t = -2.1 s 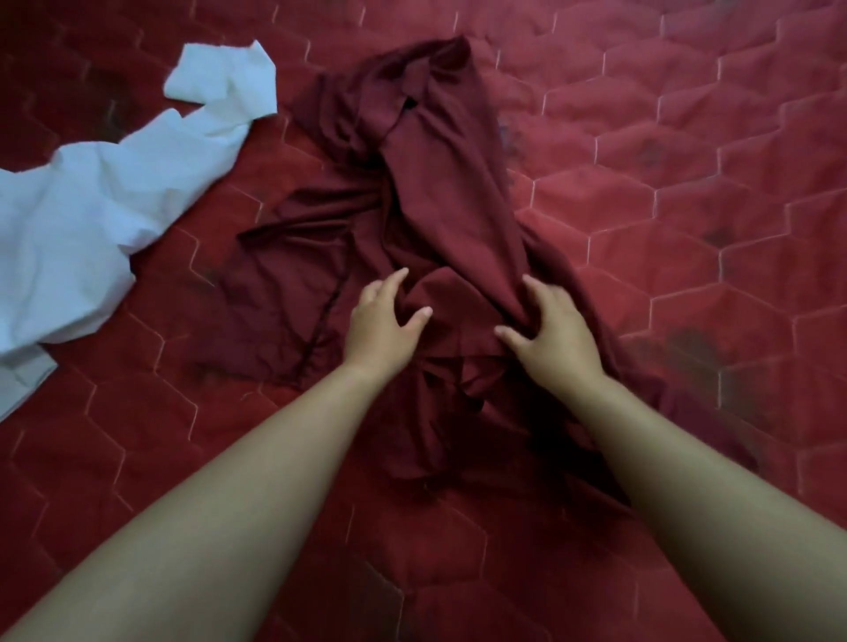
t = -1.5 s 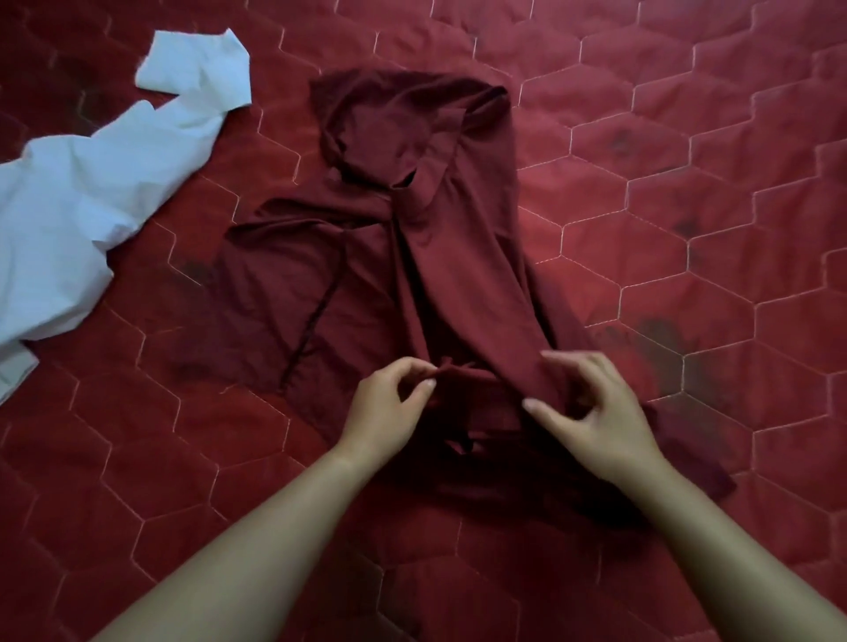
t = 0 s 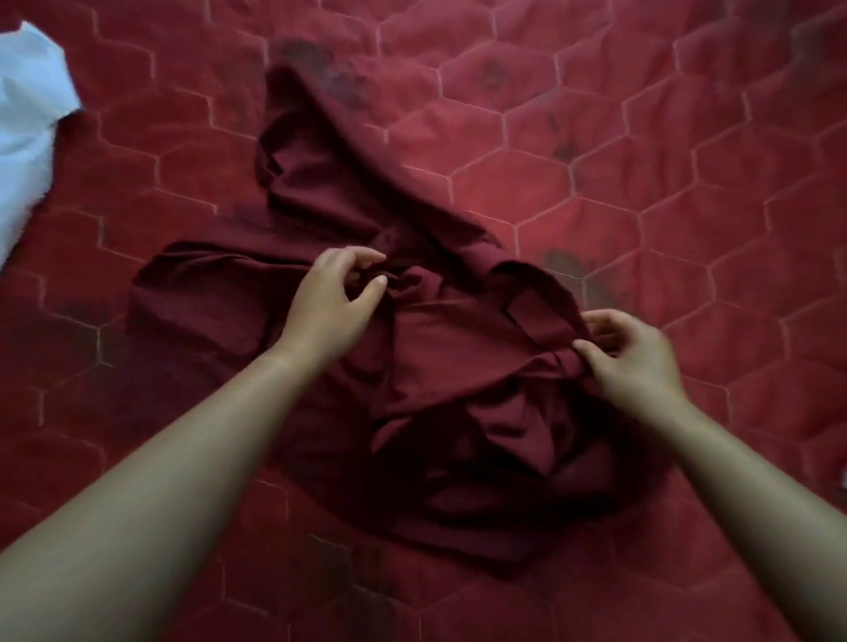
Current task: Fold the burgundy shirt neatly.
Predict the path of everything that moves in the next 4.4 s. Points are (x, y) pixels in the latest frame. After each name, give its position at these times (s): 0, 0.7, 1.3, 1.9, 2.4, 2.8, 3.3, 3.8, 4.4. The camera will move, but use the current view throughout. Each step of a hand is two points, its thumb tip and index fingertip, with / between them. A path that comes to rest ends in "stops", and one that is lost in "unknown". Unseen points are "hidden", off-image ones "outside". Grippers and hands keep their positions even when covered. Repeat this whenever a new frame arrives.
burgundy shirt: (410, 344) (451, 346) (489, 372) (596, 400) hidden hidden hidden hidden hidden
left hand: (381, 279)/(383, 258) (519, 247)/(529, 220) (520, 279)/(508, 279) (559, 187)/(530, 110) unknown
right hand: (572, 345)/(569, 326) (568, 358)/(581, 373) (673, 318)/(692, 313) outside unknown

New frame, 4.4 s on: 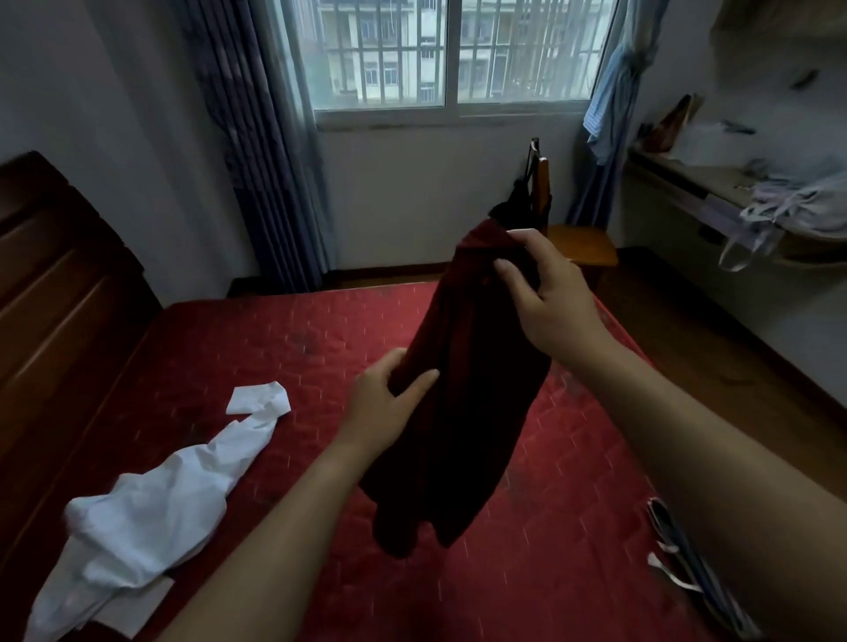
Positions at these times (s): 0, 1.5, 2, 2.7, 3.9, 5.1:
burgundy shirt: (463, 390) (672, 406) (651, 431) outside (439, 510) (429, 511)
left hand: (439, 369)/(435, 360) (543, 412)/(561, 411) (523, 407)/(529, 406) outside (426, 497)/(419, 479) (405, 476)/(403, 464)
right hand: (495, 261)/(487, 248) (741, 267)/(735, 245) (730, 289)/(721, 269) (837, 480)/(828, 440) (440, 475)/(442, 455) (425, 484)/(426, 465)

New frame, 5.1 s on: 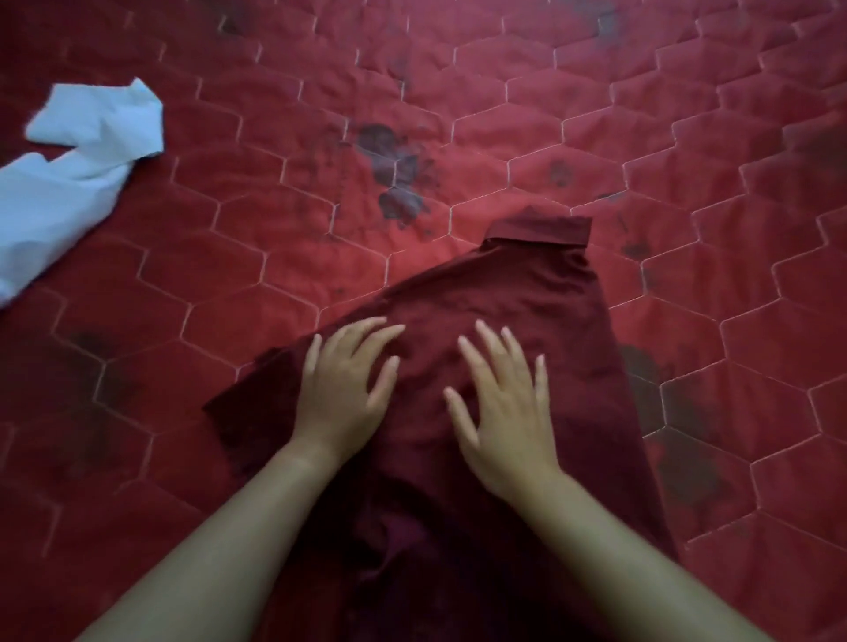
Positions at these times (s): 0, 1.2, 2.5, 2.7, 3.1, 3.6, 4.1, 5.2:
burgundy shirt: (443, 457) (452, 509) (515, 558) (508, 538) (515, 498) (526, 515) (528, 627) (584, 493)
left hand: (397, 356)/(399, 321) (264, 391)/(247, 388) (438, 563)/(421, 535) (448, 454)/(434, 422) (453, 372)/(433, 333) (463, 420)/(435, 365) outside (420, 421)/(391, 372)
right hand: (447, 389)/(458, 337) (472, 503)/(502, 447) (528, 516)/(534, 469) (495, 459)/(501, 406) (562, 400)/(578, 356) (594, 444)/(612, 390) outside (803, 425)/(803, 388)

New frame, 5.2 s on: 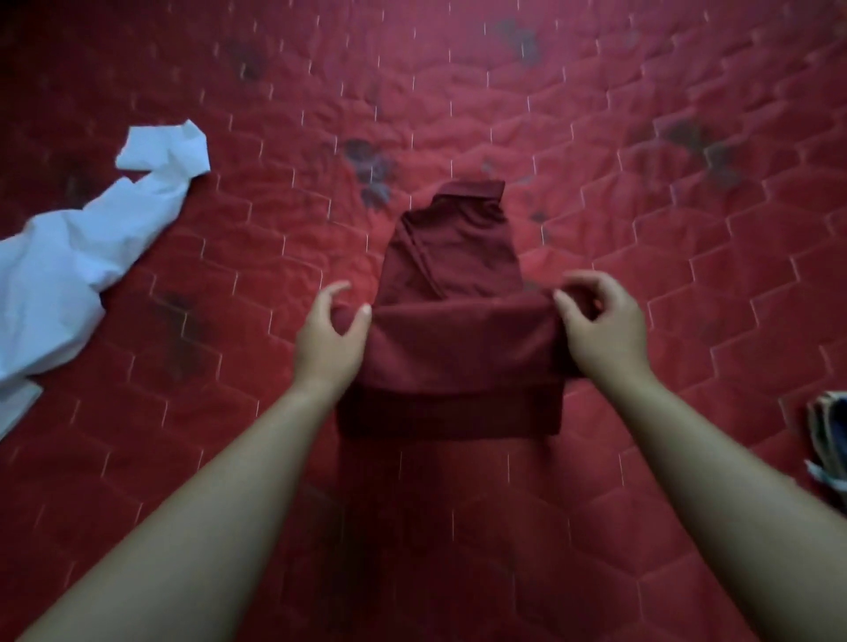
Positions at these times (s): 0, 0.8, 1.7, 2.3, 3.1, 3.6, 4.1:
burgundy shirt: (453, 338) (449, 319) (458, 410) (456, 402) (452, 383) (452, 396) (444, 384)
left hand: (367, 306)/(354, 285) (392, 380)/(371, 343) (425, 396)/(429, 344) (425, 378)/(406, 321) (390, 280)/(387, 266) (424, 338)/(421, 309) (429, 451)/(426, 417)
right hand: (554, 293)/(558, 276) (512, 378)/(535, 347) (506, 369)/(492, 310) (500, 314)/(514, 283) (512, 274)/(533, 248) (478, 330)/(479, 299) (479, 430)/(485, 401)

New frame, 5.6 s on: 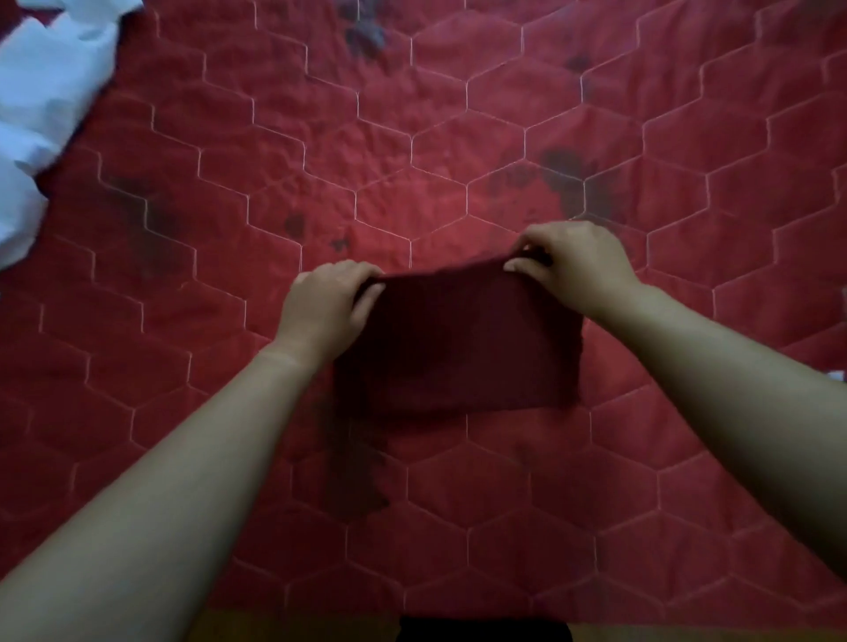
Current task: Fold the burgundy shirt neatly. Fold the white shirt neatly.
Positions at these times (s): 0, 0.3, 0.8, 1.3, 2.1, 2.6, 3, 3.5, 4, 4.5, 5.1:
burgundy shirt: (457, 338) (459, 334) (487, 351) (586, 383) stops
white shirt: (40, 106) (40, 106) (40, 106) (40, 106) (40, 106) (40, 106) (40, 106) outside (79, 230) (71, 231) (187, 231)
left hand: (379, 284)/(378, 272) (382, 322)/(350, 288) (444, 348)/(408, 307) (530, 378)/(508, 325) (492, 349)/(461, 297) (47, 260)/(53, 227) outside outside outside outside (122, 291)/(127, 270)
right hand: (506, 261)/(515, 247) (519, 290)/(540, 243) (547, 329)/(578, 284) (684, 373)/(739, 342) (541, 360)/(552, 314) (115, 244)/(149, 191) outside outside (153, 235)/(147, 225) (124, 260)/(165, 218) (174, 176)/(192, 151)

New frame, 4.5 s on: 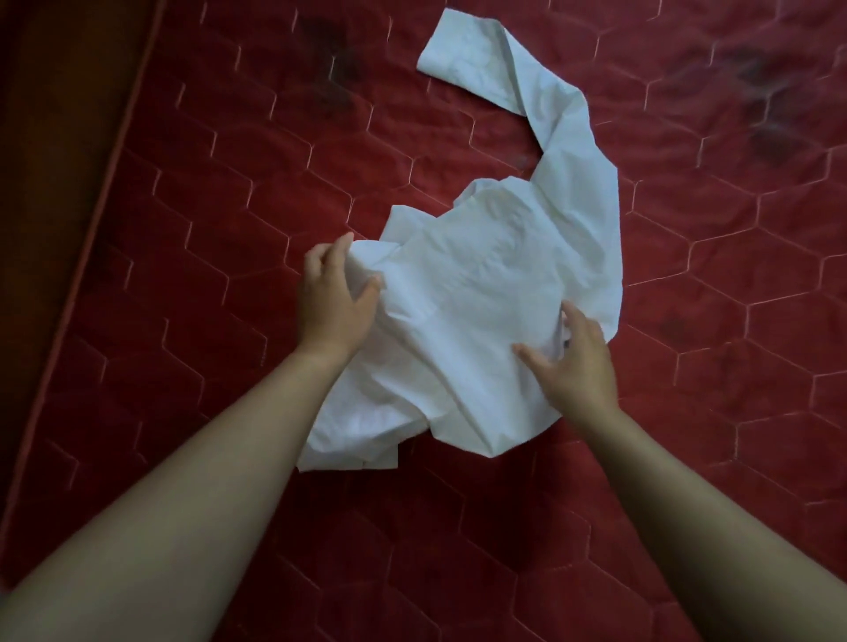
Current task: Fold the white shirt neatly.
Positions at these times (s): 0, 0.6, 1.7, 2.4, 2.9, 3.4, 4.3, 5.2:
white shirt: (470, 304) (566, 321) (632, 326) (665, 331) (644, 330) (646, 333) (637, 341) hidden
left hand: (376, 277)/(349, 237) (556, 394)/(561, 371) (713, 434)/(700, 423) (747, 447)/(742, 424) (644, 435)/(664, 396) (656, 416)/(650, 410) (645, 404)/(645, 396) unknown
right hand: (515, 345)/(554, 304) (640, 282)/(659, 257) (787, 400)/(798, 385) outside (741, 473)/(758, 429) (846, 481)/(840, 453) (735, 454)/(731, 433) unknown

